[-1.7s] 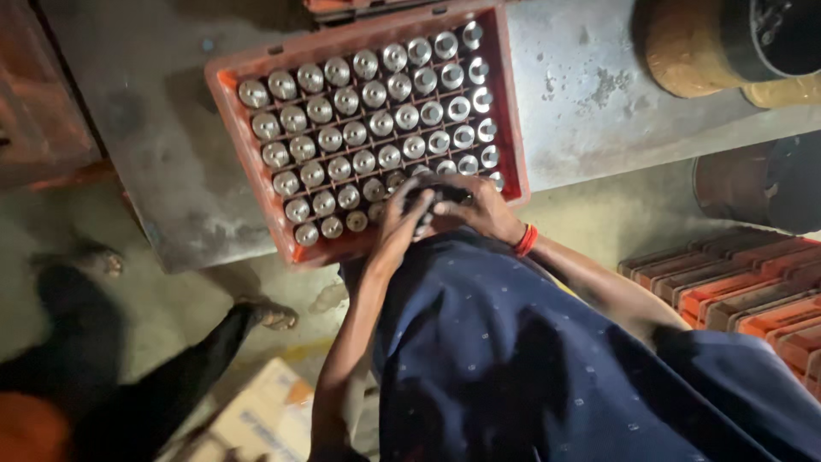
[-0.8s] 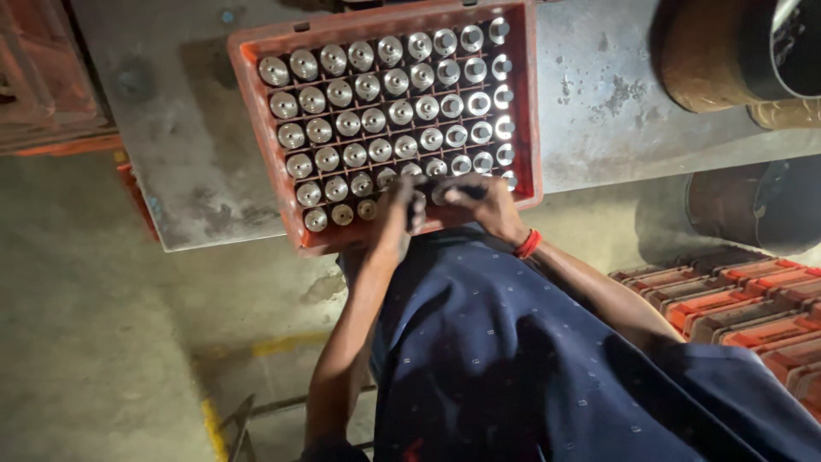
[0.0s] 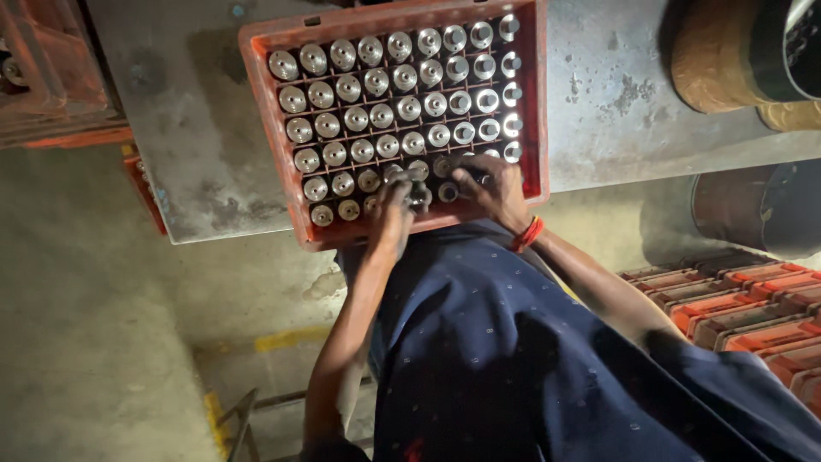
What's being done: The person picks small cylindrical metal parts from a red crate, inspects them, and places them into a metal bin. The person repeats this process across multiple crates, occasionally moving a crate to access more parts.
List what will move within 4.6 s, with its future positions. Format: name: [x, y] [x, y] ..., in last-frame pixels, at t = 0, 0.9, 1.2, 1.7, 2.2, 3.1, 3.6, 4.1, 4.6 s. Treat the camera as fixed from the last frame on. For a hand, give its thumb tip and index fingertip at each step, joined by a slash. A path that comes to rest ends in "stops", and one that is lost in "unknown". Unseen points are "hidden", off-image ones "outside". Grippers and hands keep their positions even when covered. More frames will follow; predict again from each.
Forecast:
handful of small black caps: [413, 198] [389, 193] [387, 192] [340, 203] [319, 201] hidden hidden hidden [305, 211]
left hand: [411, 180]/[421, 174] [398, 175]/[400, 168] [392, 174]/[394, 171] [345, 184]/[342, 182] [321, 185]/[307, 185] unknown
right hand: [454, 175]/[457, 161] [450, 140]/[442, 131] [439, 153]/[427, 138] [402, 147]/[411, 128] [559, 95]/[554, 78] outside [820, 37]/[807, 45] outside [629, 118]/[622, 129]

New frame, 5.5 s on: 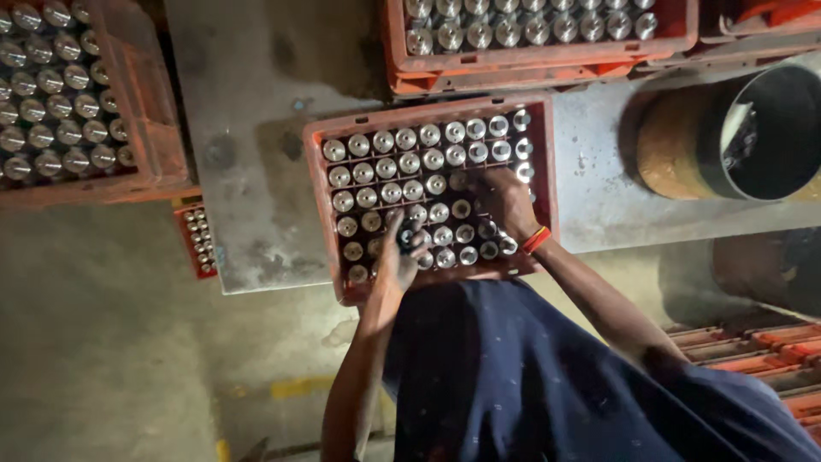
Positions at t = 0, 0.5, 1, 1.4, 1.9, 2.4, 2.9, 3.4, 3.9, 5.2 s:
handful of small black caps: [408, 239] [378, 242] [363, 259] [372, 262] [394, 243] [436, 215] [412, 225] [413, 229] [405, 225] [387, 223]
left hand: [400, 212]/[410, 213] [361, 222]/[375, 214] [344, 248]/[356, 239] [354, 250]/[362, 237] [382, 227]/[390, 224] [428, 199]/[427, 183] [399, 202]/[407, 200] [404, 202]/[422, 197] [397, 201]/[410, 200] [372, 201]/[392, 197]
right hand: [471, 188]/[466, 172] [461, 197]/[456, 183] [436, 252]/[430, 242] [432, 249]/[423, 238] [468, 153]/[451, 140] [443, 190]/[436, 177] [455, 133]/[445, 121] [439, 164]/[437, 150] [430, 150]/[430, 135] [401, 168]/[394, 156]

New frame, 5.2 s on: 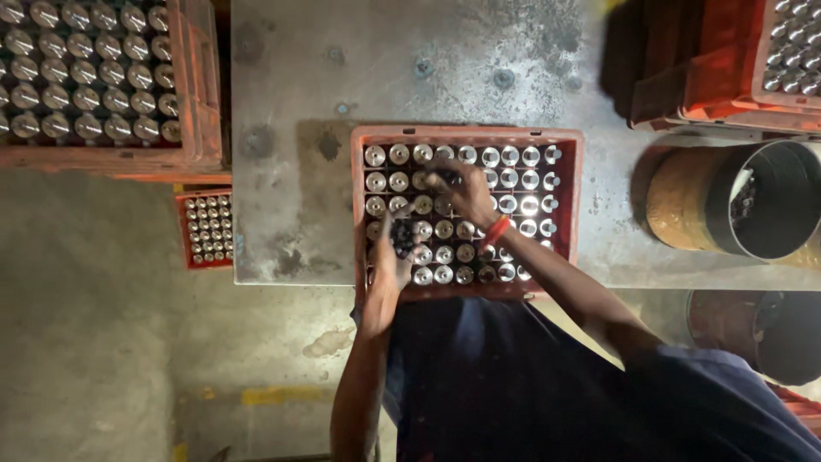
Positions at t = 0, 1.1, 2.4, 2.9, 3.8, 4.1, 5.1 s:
handful of small black caps: [403, 235] [393, 242] [387, 232] [376, 247] [378, 267] [385, 256] [408, 263]
left hand: [392, 211]/[411, 211] [382, 222]/[393, 220] [372, 218]/[376, 203] [361, 226]/[373, 218] [364, 247]/[377, 249] [378, 240]/[379, 220] [401, 240]/[410, 235]
right hand: [427, 183]/[421, 171] [406, 156]/[400, 143] [382, 206]/[376, 198] [374, 185]/[364, 177] [399, 177]/[386, 170] [395, 220]/[392, 206] [418, 243]/[412, 227]

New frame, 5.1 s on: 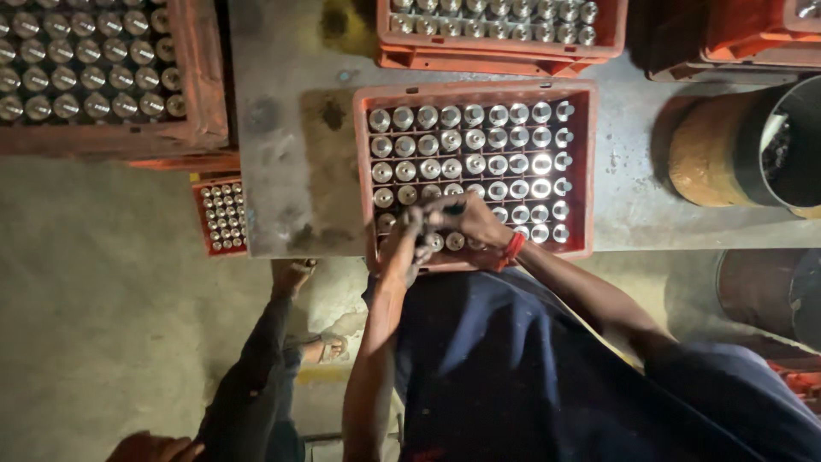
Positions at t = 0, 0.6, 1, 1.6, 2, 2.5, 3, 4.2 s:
handful of small black caps: [421, 235] [418, 216] [423, 225] [444, 230] [428, 235] [450, 229] [435, 234] [442, 249]
left hand: [413, 212]/[421, 207] [411, 192]/[423, 191] [412, 203]/[424, 204] [438, 213]/[440, 204] [421, 215]/[427, 212] [444, 212]/[438, 204] [428, 212]/[435, 210] [452, 241]/[447, 225]
right hand: [429, 212]/[422, 197] [451, 157]/[450, 141] [476, 156]/[475, 142] [455, 210]/[450, 193] [479, 174]/[465, 165] [458, 228]/[454, 214] [468, 190]/[464, 184] [474, 252]/[472, 233]

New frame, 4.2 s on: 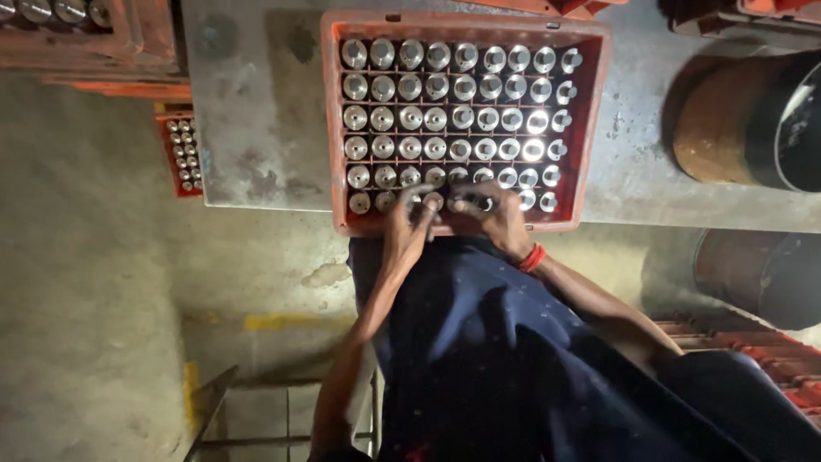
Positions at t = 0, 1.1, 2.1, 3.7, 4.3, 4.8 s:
handful of small black caps: [421, 209] hidden hidden hidden [402, 177] [401, 188]
left hand: [432, 202]/[429, 184] [284, 121]/[281, 140] [270, 114]/[254, 130] [299, 108]/[271, 124] [369, 162]/[389, 149] [392, 151]/[414, 141]
right hand: [455, 215]/[454, 194] [749, 76]/[746, 80] outside outside [419, 141]/[415, 156] [390, 174]/[388, 161]

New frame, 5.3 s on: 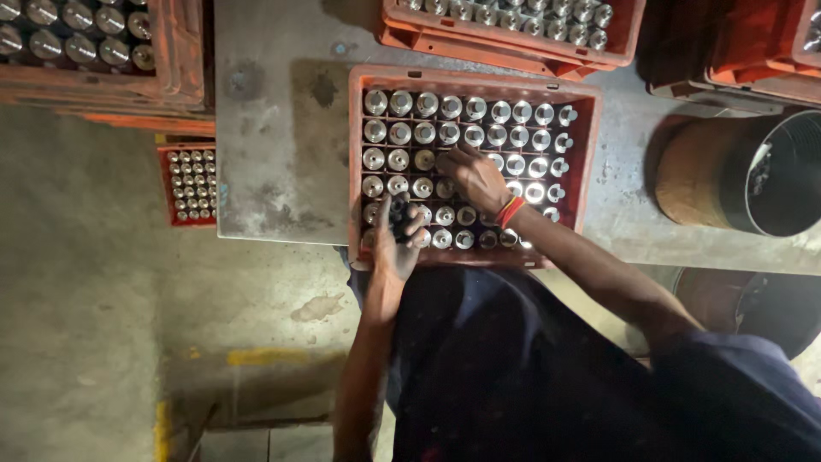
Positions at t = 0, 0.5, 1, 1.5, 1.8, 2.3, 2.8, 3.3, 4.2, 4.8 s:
handful of small black caps: [402, 217] [437, 240] [407, 232] [417, 243] [402, 243] [421, 260] [409, 252] [389, 256] [395, 238] [392, 248]
left hand: [385, 199]/[404, 198] [435, 212]/[444, 222] [393, 208]/[407, 217] [408, 215]/[420, 226] [392, 215]/[402, 227] [407, 222]/[428, 249] [405, 227]/[413, 220] [382, 232]/[393, 229] [393, 215]/[394, 212] [381, 219]/[388, 221]
right hand: [452, 170]/[439, 160] [441, 233]/[438, 218] [451, 193]/[440, 180] [451, 218]/[451, 200] [444, 218]/[437, 213] [441, 232]/[439, 220] [435, 234]/[433, 218] [438, 235]/[440, 224] [408, 231]/[414, 216] [426, 219]/[423, 212]

